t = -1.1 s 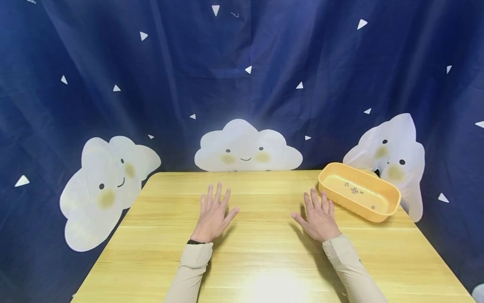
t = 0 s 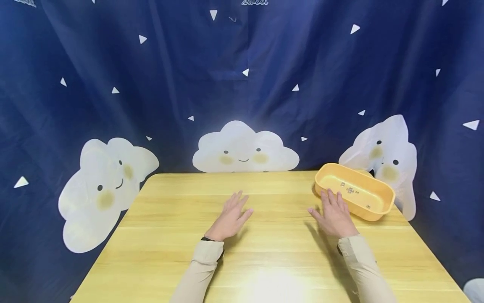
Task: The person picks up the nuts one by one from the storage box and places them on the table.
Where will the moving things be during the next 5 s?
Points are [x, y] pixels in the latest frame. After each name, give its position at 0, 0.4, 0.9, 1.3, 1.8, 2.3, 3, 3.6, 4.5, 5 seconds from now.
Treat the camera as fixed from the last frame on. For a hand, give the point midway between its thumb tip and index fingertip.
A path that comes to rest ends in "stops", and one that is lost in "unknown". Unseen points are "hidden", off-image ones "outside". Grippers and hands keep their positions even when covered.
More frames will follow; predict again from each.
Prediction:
orange plastic storage box: [355, 192] [355, 192] [355, 192] [355, 192] [355, 193] [355, 193] [354, 193] [348, 195] [333, 196] [328, 197]
left hand: [249, 204] [268, 202] [284, 192] [293, 189] [302, 187] [308, 186] [321, 189] [315, 193] [301, 197] [291, 193]
right hand: [315, 200] [334, 197] [362, 196] [382, 200] [384, 204] [384, 204] [385, 204] [378, 206] [364, 204] [369, 200]

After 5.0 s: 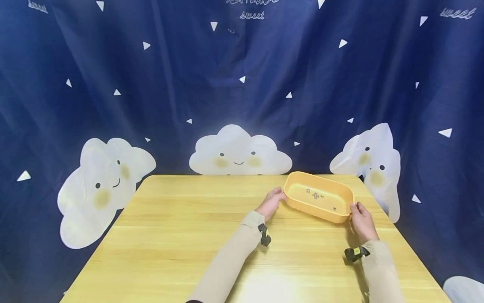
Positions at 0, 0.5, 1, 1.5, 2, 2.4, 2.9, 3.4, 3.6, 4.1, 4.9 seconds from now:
orange plastic storage box: [318, 198] [318, 197] [309, 199] [302, 200] [294, 203] [289, 205] stops
left hand: [284, 194] [288, 193] [278, 193] [270, 197] [262, 204] [256, 207] stops
right hand: [356, 202] [353, 203] [343, 203] [336, 203] [328, 204] [323, 205] [321, 203] [320, 200] stops

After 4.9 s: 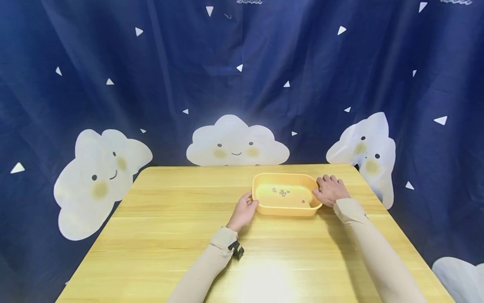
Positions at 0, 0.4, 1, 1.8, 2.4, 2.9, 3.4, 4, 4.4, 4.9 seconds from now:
left hand: [254, 196] [254, 196] [254, 196] [252, 196] [244, 190] [258, 188] [269, 188] [277, 190] stops

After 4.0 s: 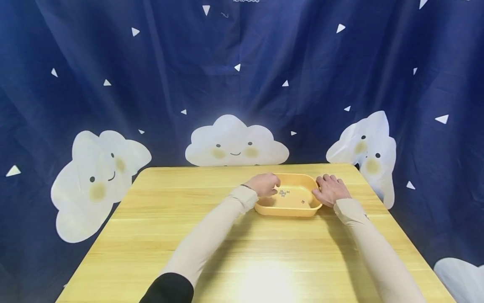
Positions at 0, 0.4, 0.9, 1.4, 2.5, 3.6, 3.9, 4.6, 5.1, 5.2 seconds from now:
left hand: [276, 190] [280, 192] [279, 192] [282, 191] [287, 199] [280, 195] [281, 197] [285, 202] stops

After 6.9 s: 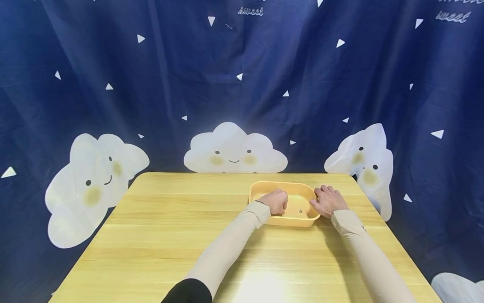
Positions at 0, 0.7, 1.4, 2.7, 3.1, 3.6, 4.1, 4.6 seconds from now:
small metal nut: hidden hidden hidden [254, 199] [248, 199] [242, 200] [233, 203] [225, 205]
left hand: [281, 212] [276, 210] [271, 207] [253, 200] [248, 199] [241, 199] [233, 203] [225, 205]

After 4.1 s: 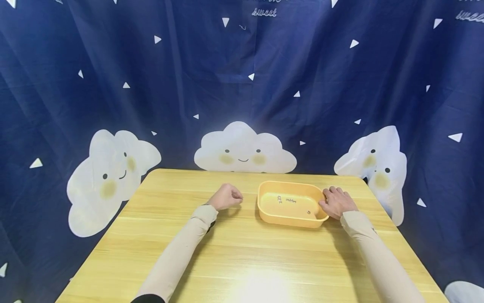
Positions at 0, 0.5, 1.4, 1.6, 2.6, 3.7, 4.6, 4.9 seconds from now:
small metal nut: [241, 201] [234, 203] [231, 205] [231, 206] hidden hidden hidden hidden
left hand: [241, 201] [234, 203] [231, 206] [231, 206] [230, 206] [237, 186] [275, 189] [280, 195]

